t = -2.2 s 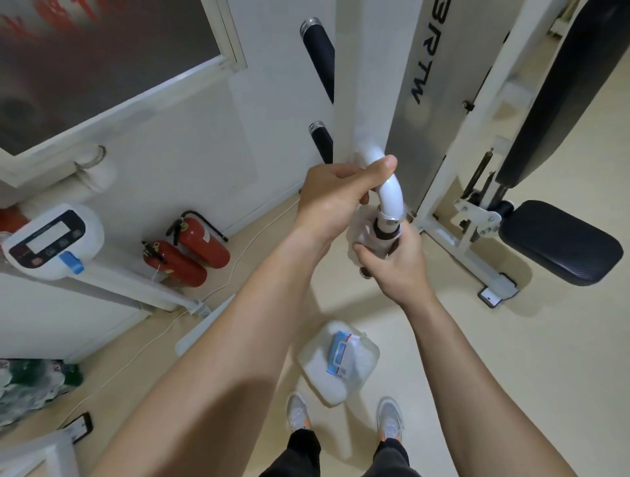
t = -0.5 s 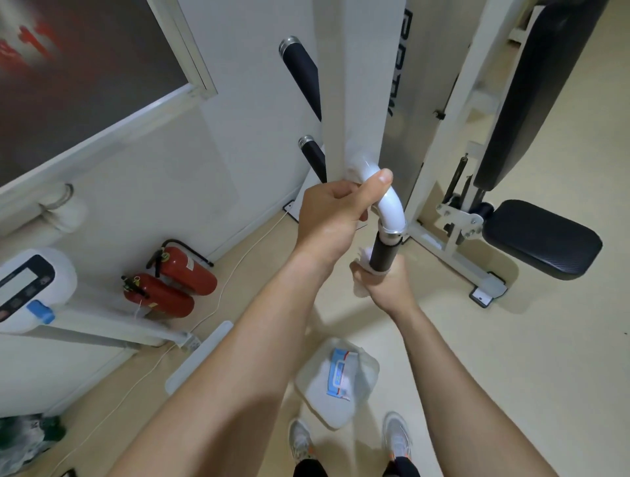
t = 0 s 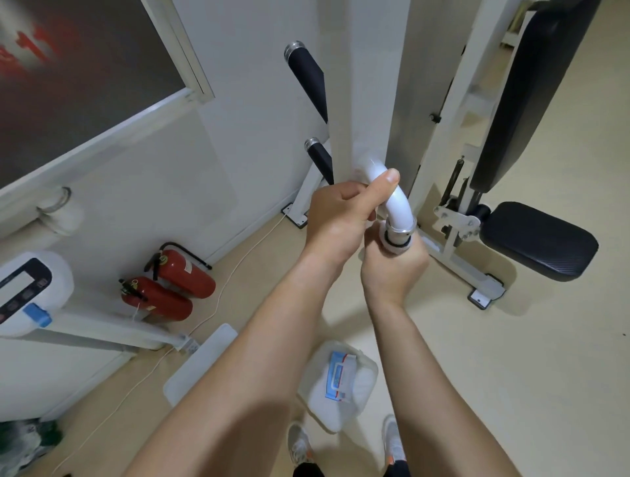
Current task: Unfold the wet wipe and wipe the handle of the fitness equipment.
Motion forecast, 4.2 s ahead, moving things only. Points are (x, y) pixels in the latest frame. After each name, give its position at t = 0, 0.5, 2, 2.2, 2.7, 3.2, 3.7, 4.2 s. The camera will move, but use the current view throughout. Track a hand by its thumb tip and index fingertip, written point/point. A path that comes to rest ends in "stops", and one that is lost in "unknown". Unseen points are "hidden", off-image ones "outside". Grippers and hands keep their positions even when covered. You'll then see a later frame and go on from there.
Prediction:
white wet wipe: (390, 246) (372, 251) (242, 229) (226, 171) (260, 127) (322, 116) (322, 139) (314, 116)
white machine arm with black handles: (362, 143) (359, 139) (350, 97) (350, 97) (350, 97) (350, 97) (365, 70) (366, 69)
left hand: (393, 171)/(365, 218) (392, 174)/(362, 222) (226, 179)/(223, 199) (246, 174)/(231, 185) (303, 63)/(296, 68) (340, 42)/(344, 35) (304, 122)/(304, 111) (293, 86)/(293, 100)
right hand: (374, 228)/(378, 243) (368, 236)/(377, 249) (277, 252)/(264, 251) (255, 233)/(275, 200) (255, 157)/(259, 164) (289, 169)/(326, 139) (295, 88)/(340, 86) (294, 99)/(340, 102)

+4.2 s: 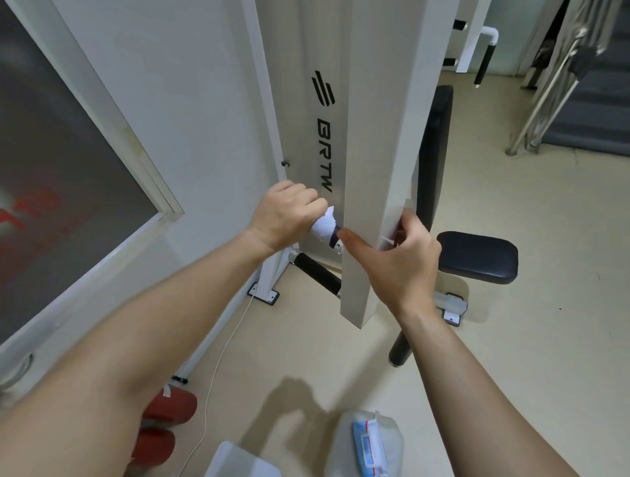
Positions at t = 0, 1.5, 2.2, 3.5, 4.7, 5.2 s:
white wet wipe: (324, 225) (317, 213) (345, 236) (330, 219) (342, 228) (330, 206)
white machine arm with black handles: (376, 197) (384, 190) (383, 190) (394, 186) (389, 180) (390, 176)
left hand: (300, 207)/(305, 218) (303, 184)/(304, 199) (312, 224)/(325, 229) (310, 223)/(307, 211) (322, 234)/(319, 219) (308, 178)/(313, 192)
right hand: (342, 231)/(376, 226) (348, 226)/(377, 218) (353, 226)/(383, 220) (360, 218)/(393, 216) (355, 219)/(383, 212) (359, 215)/(388, 210)

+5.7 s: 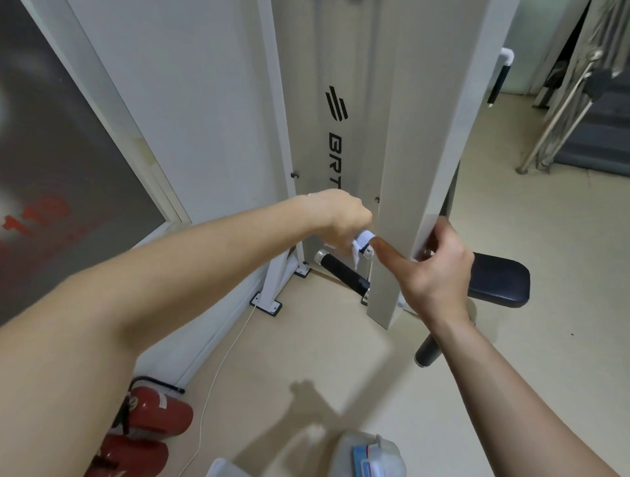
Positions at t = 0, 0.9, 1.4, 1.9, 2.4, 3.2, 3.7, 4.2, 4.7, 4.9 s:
white wet wipe: (361, 243) (309, 304) (318, 280) (337, 276) (342, 277) (336, 284) (332, 286) (331, 282) (333, 291) (334, 287)
white machine arm with black handles: (409, 207) (400, 208) (398, 211) (401, 211) (401, 213) (400, 223) (395, 224) (398, 217) (401, 220) (402, 220)
left hand: (342, 251)/(337, 239) (307, 301)/(313, 301) (294, 273)/(330, 270) (335, 245)/(337, 269) (335, 256)/(332, 263) (356, 280)/(348, 287) (331, 268)/(324, 279) (333, 268)/(324, 275) (358, 287)/(353, 296) (357, 278)/(350, 280)
right hand: (373, 239)/(407, 232) (365, 240)/(399, 232) (364, 245)/(398, 240) (371, 244)/(404, 238) (372, 244)/(404, 240) (363, 254)/(401, 246) stops

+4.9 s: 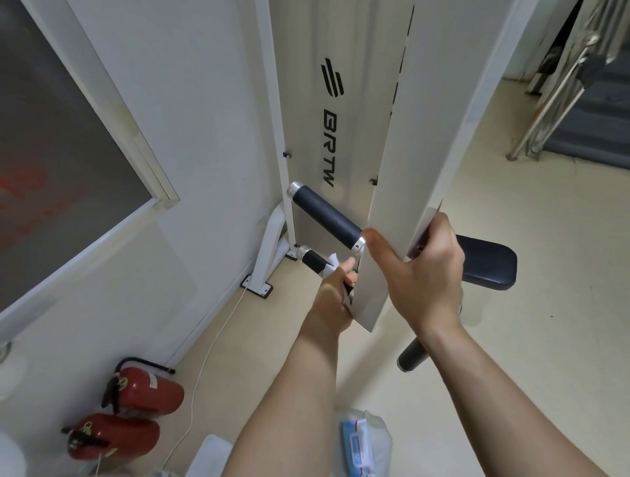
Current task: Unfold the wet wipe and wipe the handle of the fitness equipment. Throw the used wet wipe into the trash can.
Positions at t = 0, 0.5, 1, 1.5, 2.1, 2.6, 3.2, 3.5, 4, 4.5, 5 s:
white wet wipe: (332, 268) (324, 265) (312, 256) (326, 273) (336, 273) (370, 383) (623, 341) outside outside (615, 81) (537, 55)
white machine arm with black handles: (408, 197) (402, 197) (408, 197) (401, 199) (406, 195) (373, 234) (373, 234) (373, 234) hidden hidden hidden
left hand: (355, 258)/(347, 261) (341, 260)/(337, 269) (331, 249)/(327, 259) (353, 261)/(356, 268) (352, 263)/(355, 276) (370, 373)/(372, 378) outside/(604, 335) outside outside (614, 83)/(599, 93) (527, 58)/(524, 56)
right hand: (367, 233)/(406, 228) (360, 236)/(395, 229) (364, 233)/(402, 231) (363, 234)/(401, 231) (367, 230)/(408, 225) (462, 268)/(450, 250) outside/(626, 333) outside outside (628, 67)/(615, 64) (545, 53)/(547, 47)

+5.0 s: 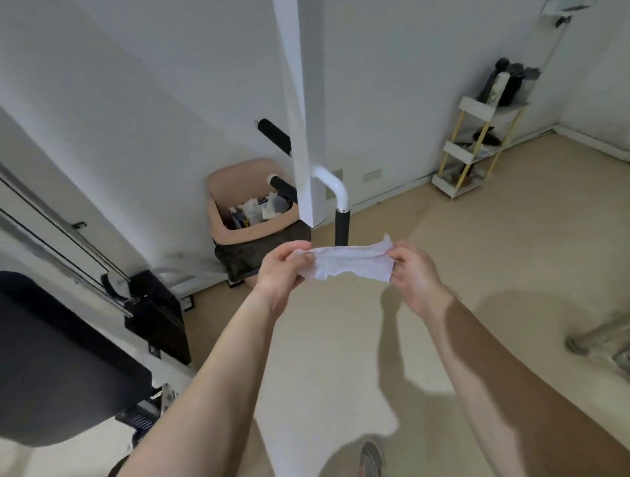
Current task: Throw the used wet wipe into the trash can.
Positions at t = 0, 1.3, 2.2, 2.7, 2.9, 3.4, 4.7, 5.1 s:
white wet wipe: (348, 262) (333, 213) (335, 212) (329, 252) (335, 255) (332, 251) (336, 228) (339, 245)
white machine arm with black handles: (307, 143) (308, 150) (311, 150) (308, 156) stops
left hand: (309, 260)/(311, 250) (325, 182)/(325, 200) (339, 174)/(333, 197) (339, 173)/(332, 194) (339, 174)/(331, 195) (342, 174)/(334, 195) stops
right hand: (390, 261)/(382, 254) (321, 223)/(331, 218) (328, 210)/(338, 217) (328, 242)/(334, 250) (326, 249)/(335, 245) (328, 239)/(338, 241) (328, 225)/(337, 226) (331, 241)/(336, 233)

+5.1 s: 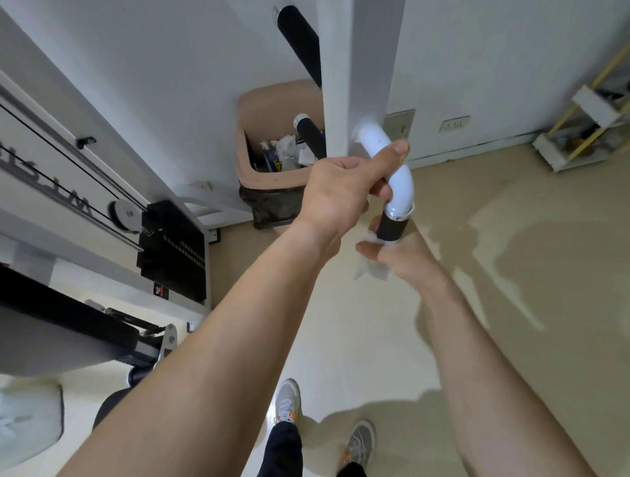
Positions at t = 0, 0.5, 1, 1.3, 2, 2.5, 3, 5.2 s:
white wet wipe: (372, 260) (367, 271) (381, 252) (388, 221) (366, 264) (339, 309) (254, 246) outside
white machine arm with black handles: (356, 103) (356, 100) (355, 103) (356, 99) (356, 97) (358, 105) (396, 101) (396, 101)
left hand: (406, 145)/(379, 189) (403, 145)/(378, 191) (408, 147)/(383, 193) (407, 144)/(387, 189) (408, 140)/(387, 190) (328, 180)/(339, 213) (232, 236)/(232, 254) outside
right hand: (362, 248)/(371, 242) (360, 257)/(369, 258) (364, 224)/(383, 231) (370, 204)/(382, 203) (369, 250)/(376, 264) (334, 278)/(332, 288) (271, 204)/(238, 205) outside

